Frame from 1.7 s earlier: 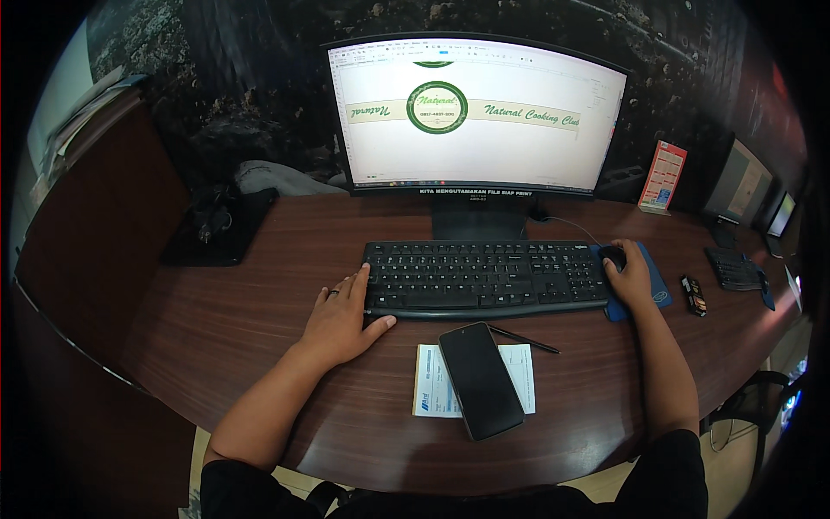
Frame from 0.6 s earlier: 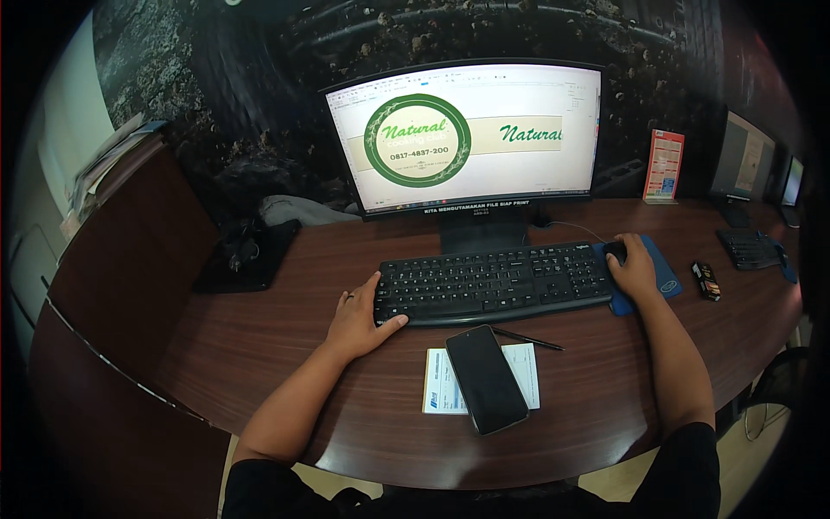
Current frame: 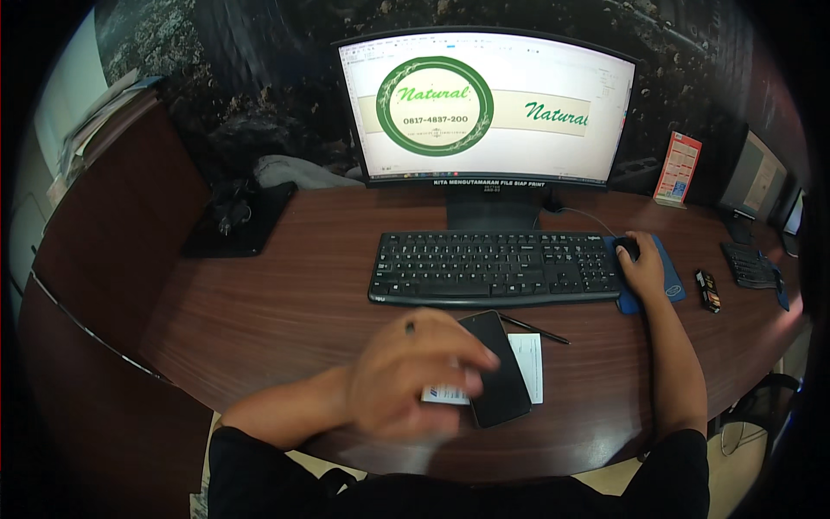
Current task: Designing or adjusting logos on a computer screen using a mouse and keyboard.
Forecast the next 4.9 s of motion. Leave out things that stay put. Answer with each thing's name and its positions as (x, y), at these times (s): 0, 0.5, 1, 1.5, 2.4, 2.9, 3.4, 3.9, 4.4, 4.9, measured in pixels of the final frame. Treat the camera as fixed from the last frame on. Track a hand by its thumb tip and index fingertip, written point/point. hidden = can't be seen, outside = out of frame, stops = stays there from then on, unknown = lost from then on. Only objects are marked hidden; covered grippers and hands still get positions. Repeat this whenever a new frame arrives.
left hand: (457, 428)/(474, 376) (449, 472)/(569, 441) (394, 313)/(381, 263) (404, 303)/(372, 250) (405, 304)/(376, 254) unknown

